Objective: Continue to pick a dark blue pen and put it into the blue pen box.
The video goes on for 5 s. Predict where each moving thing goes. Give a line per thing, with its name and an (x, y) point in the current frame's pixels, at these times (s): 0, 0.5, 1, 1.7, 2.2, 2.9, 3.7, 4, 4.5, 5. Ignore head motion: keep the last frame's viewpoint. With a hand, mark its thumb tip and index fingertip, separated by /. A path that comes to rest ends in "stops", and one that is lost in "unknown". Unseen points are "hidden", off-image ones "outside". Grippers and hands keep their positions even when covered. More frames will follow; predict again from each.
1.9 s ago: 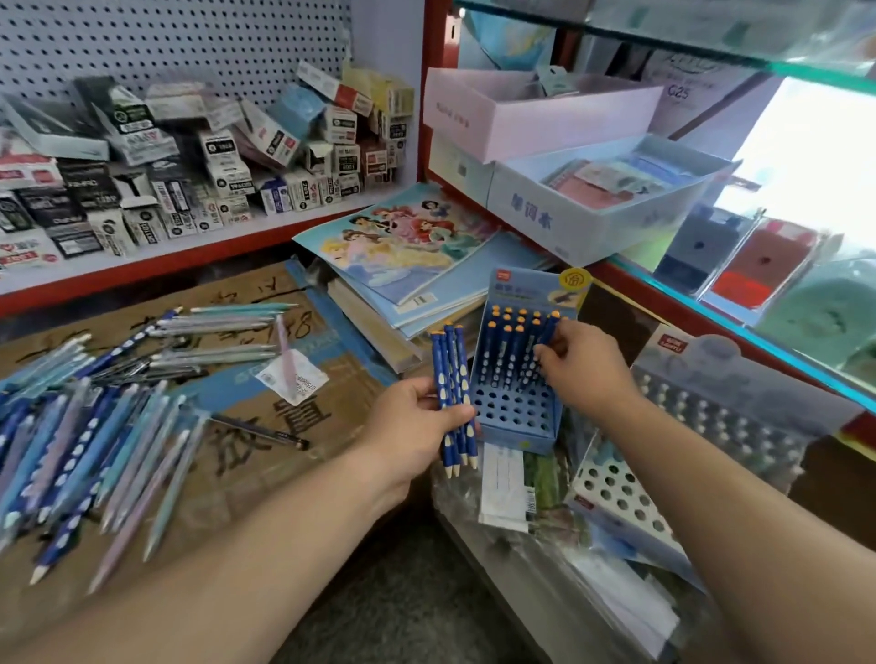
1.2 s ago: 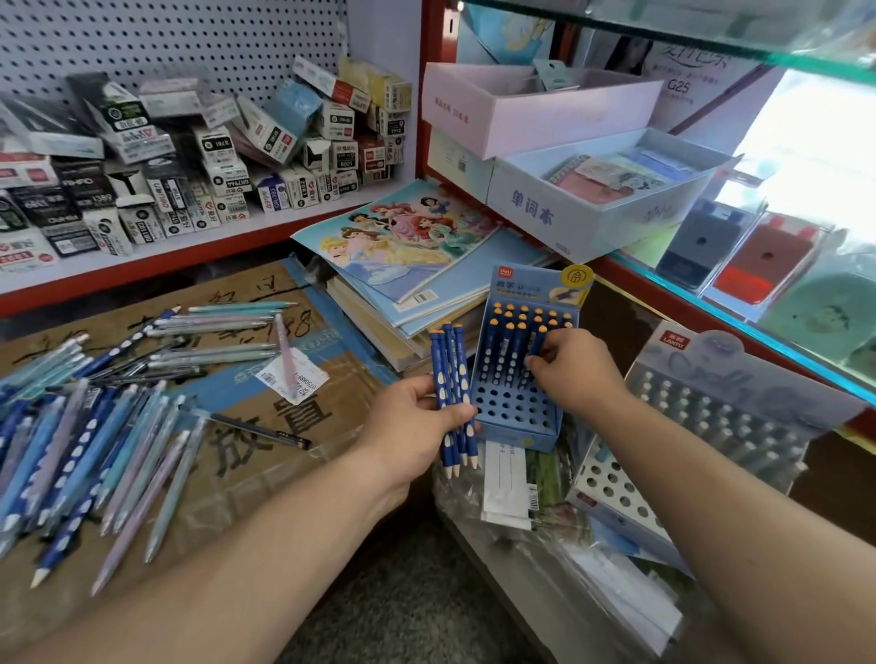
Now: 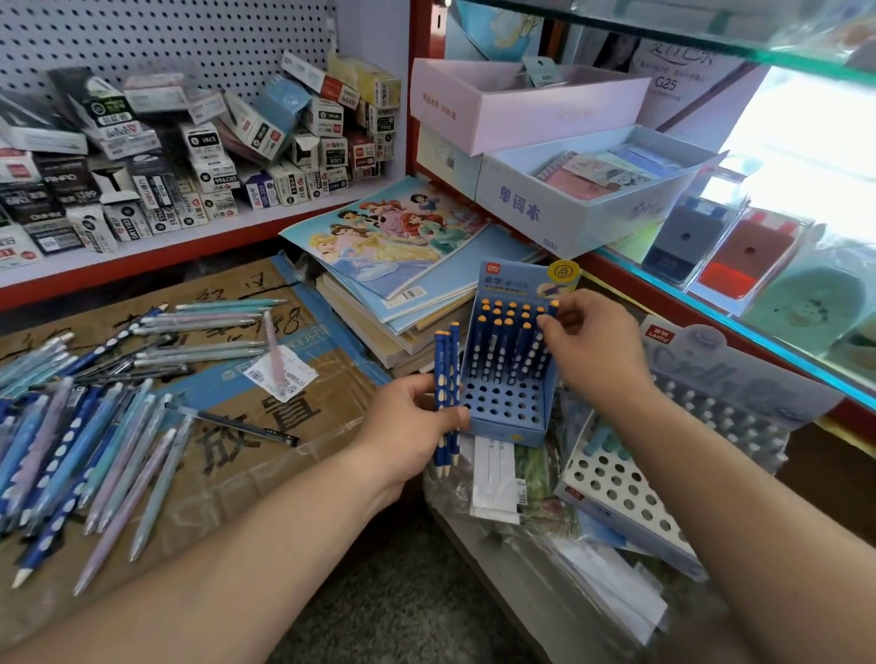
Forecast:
bunch of dark blue pens: (446, 397) (450, 399) (451, 401) (460, 399) (448, 404) (451, 408) (424, 388) (426, 385) (433, 387) (466, 381)
dark blue pen: hidden hidden hidden (501, 362) (552, 347) (546, 356) hidden hidden hidden hidden
dark blue pen: hidden hidden hidden hidden hidden hidden (491, 344) (480, 352) (476, 359) hidden
left hand: (470, 415)/(466, 392) (470, 415)/(466, 394) (473, 418)/(467, 393) (482, 417)/(484, 390) (472, 413)/(471, 390) (475, 420)/(474, 396) (448, 396)/(438, 378) (447, 393)/(426, 378) (447, 393)/(438, 382) (476, 392)/(469, 382)
right hand: (542, 313)/(542, 314) (550, 315)/(547, 318) (536, 338)/(540, 335) (504, 327)/(502, 342) (558, 321)/(556, 319) (540, 332)/(560, 316) (498, 315)/(497, 315) (483, 328)/(487, 328) (469, 337)/(485, 340) (468, 343)/(469, 356)

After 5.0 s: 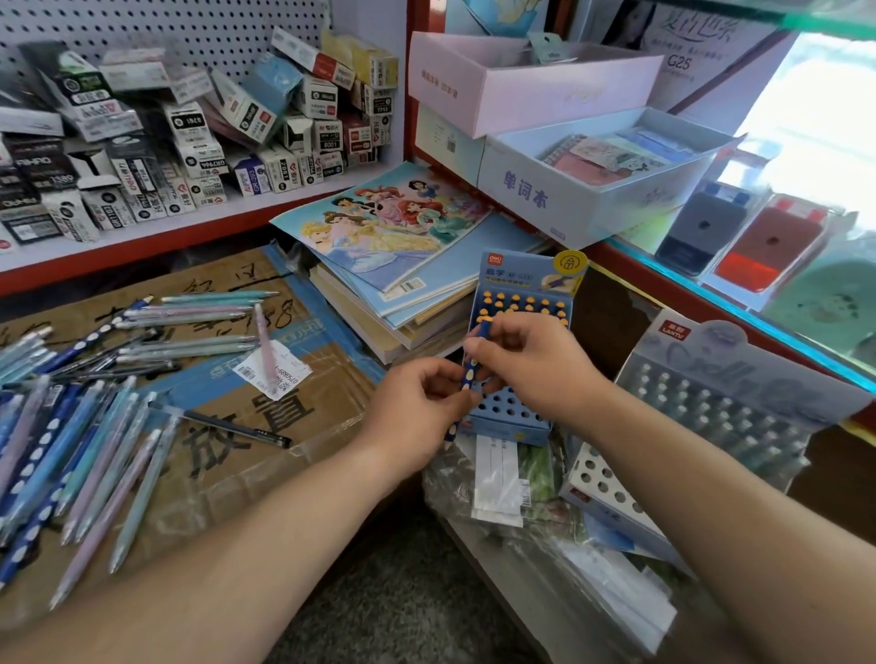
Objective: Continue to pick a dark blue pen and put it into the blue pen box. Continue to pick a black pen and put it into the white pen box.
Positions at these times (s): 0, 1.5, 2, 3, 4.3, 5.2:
bunch of dark blue pens: (468, 379) (491, 357) hidden hidden hidden hidden
black pen: (235, 427) (235, 427) (221, 430) (191, 436) outside outside
left hand: (479, 391)/(471, 380) (466, 413)/(470, 377) (312, 375)/(303, 340) (6, 586)/outside outside outside
right hand: (471, 339)/(472, 352) (487, 343)/(503, 343) (402, 359)/(409, 356) (219, 438)/(229, 437) (149, 381)/(146, 386) (152, 369)/(156, 365)

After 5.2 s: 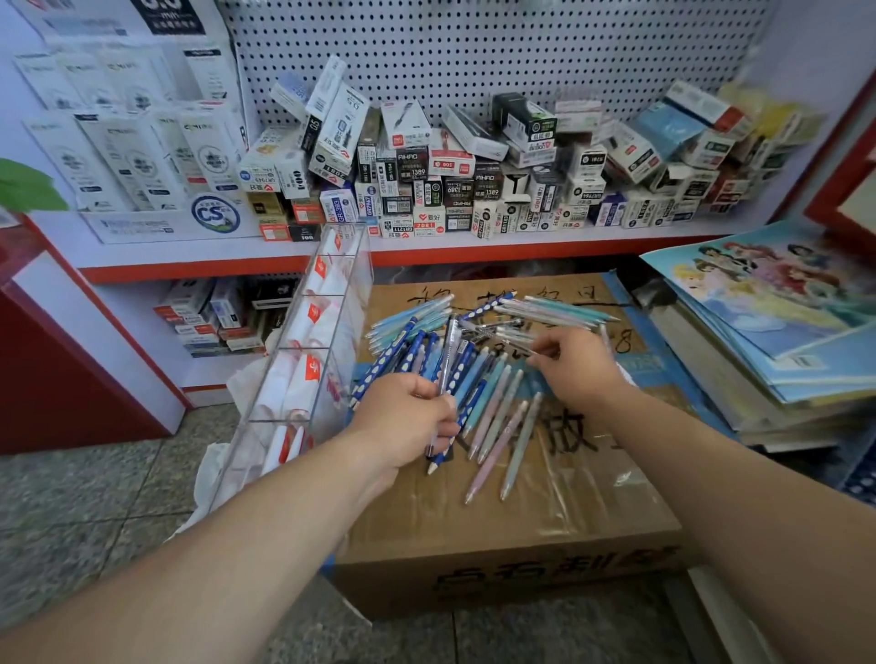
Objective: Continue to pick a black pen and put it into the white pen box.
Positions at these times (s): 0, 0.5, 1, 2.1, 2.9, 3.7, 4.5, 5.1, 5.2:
black pen: (445, 370) (475, 334) hidden hidden hidden hidden hidden hidden hidden
black pen: (509, 345) (510, 379) hidden hidden hidden hidden hidden hidden hidden
bunch of black pens: hidden hidden (465, 372) (449, 366) (460, 374) (454, 375) (446, 382) (459, 406) (455, 409)
black pen: hidden hidden (509, 311) (535, 301) (477, 354) hidden hidden hidden hidden
black pen: hidden hidden hidden hidden hidden (489, 340) (526, 297) (478, 401) (472, 401)
left hand: (449, 400)/(448, 401) (468, 363)/(466, 374) (467, 404)/(474, 401) (456, 388)/(468, 386) (467, 395)/(471, 388) (457, 401)/(459, 395) (452, 407)/(428, 387) (468, 446)/(477, 430) (465, 449)/(473, 432)
right hand: (532, 354)/(531, 351) (538, 342)/(541, 354) (526, 307)/(525, 308) (553, 288)/(556, 281) (477, 318)/(482, 336) (491, 342)/(485, 341) (563, 269)/(562, 277) (481, 346)/(485, 356) (475, 343)/(480, 355)

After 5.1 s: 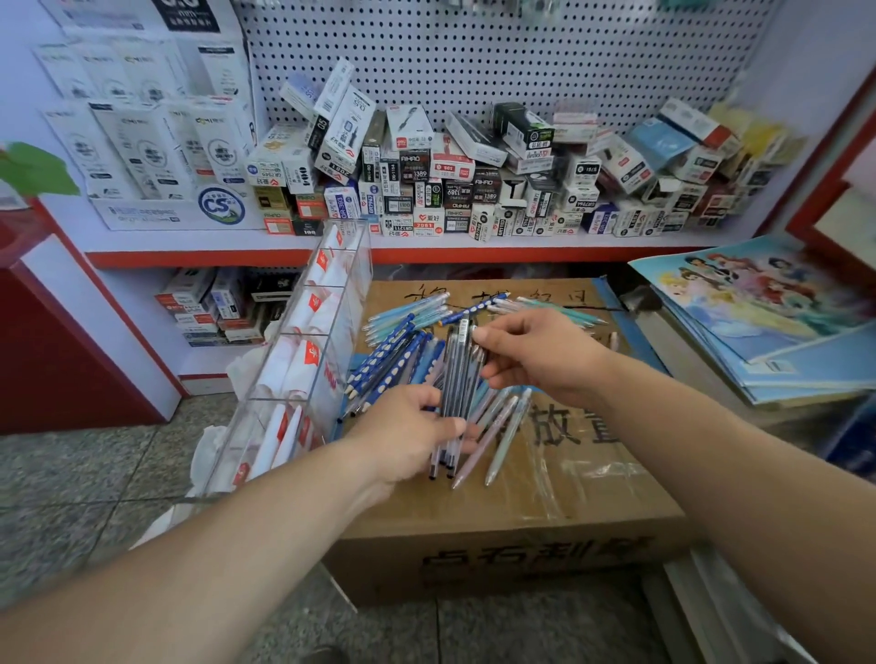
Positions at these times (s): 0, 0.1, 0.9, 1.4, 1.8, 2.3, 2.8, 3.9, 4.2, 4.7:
bunch of black pens: (450, 394) (447, 397) (419, 379) (459, 371) (670, 394) outside hidden hidden hidden hidden
black pen: hidden hidden (463, 375) (540, 326) (823, 429) hidden hidden hidden hidden hidden
left hand: (458, 432)/(467, 418) (454, 435)/(462, 420) (420, 405)/(419, 387) (469, 403)/(461, 381) (675, 440)/(679, 409) outside unknown
right hand: (473, 338)/(477, 348) (468, 336)/(472, 347) (482, 364)/(472, 360) (550, 300)/(554, 304) (834, 373)/(854, 391) unknown

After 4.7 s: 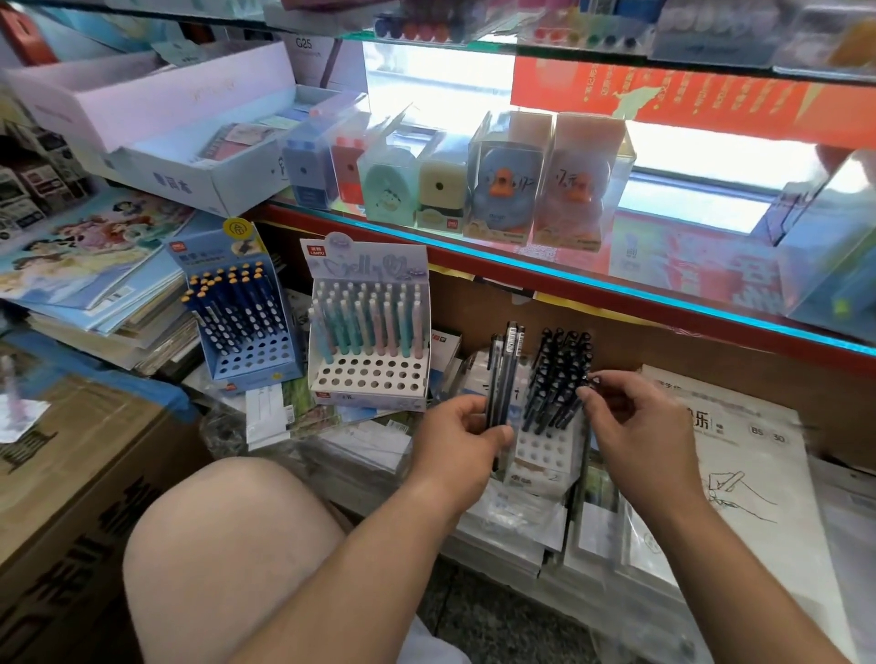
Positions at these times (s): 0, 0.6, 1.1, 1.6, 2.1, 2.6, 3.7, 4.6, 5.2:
bunch of black pens: (502, 389) (513, 392) (546, 418) (502, 395) (508, 397) (543, 428) (495, 395) (585, 405) (556, 423)
black pen: hidden hidden (565, 405) (624, 383) (582, 420) hidden hidden hidden hidden
black pen: hidden hidden hidden hidden hidden (566, 407) (536, 416) hidden hidden
left hand: (511, 426)/(513, 410) (517, 434)/(522, 417) (545, 465)/(551, 444) (514, 432)/(518, 420) (517, 435)/(520, 420) (543, 462)/(549, 439) (503, 429)/(490, 415) (513, 434)/(500, 424) (519, 444)/(516, 435)
right hand: (582, 389)/(588, 374) (567, 408)/(574, 389) (577, 380)/(577, 370) (633, 361)/(638, 351) (573, 419)/(592, 411) (566, 378)/(558, 377) (526, 410)/(547, 406) (600, 381)/(601, 368) (552, 420)/(570, 401)

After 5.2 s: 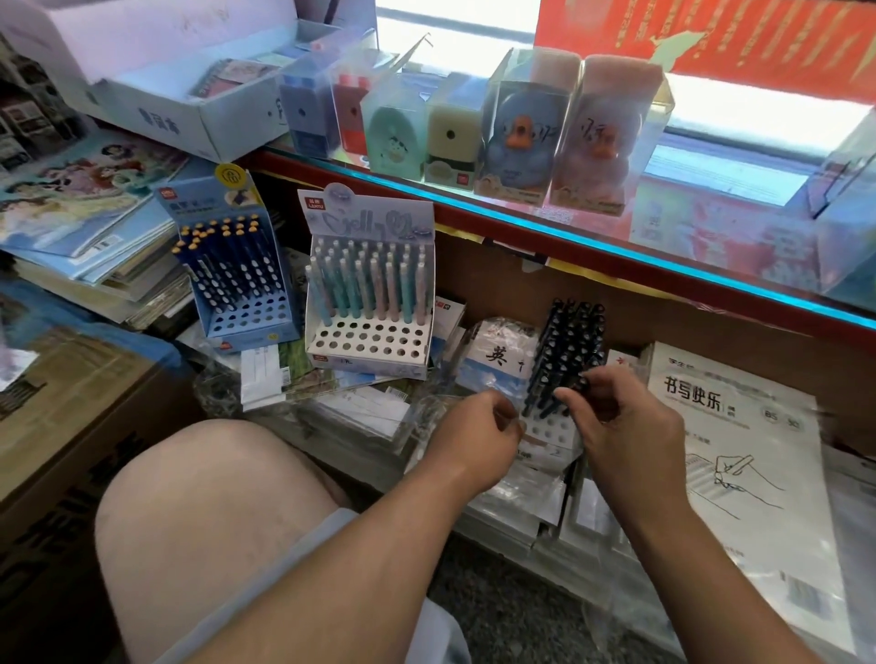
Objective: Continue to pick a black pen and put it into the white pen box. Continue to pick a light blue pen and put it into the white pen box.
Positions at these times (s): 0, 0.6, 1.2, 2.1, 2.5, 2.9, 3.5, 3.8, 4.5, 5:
left hand: (522, 417)/(518, 407) (521, 415)/(518, 409) (199, 242)/(186, 230) outside outside outside outside outside outside outside
right hand: (558, 394)/(579, 375) (544, 394)/(569, 383) (273, 341)/(279, 279) outside outside outside outside outside outside outside

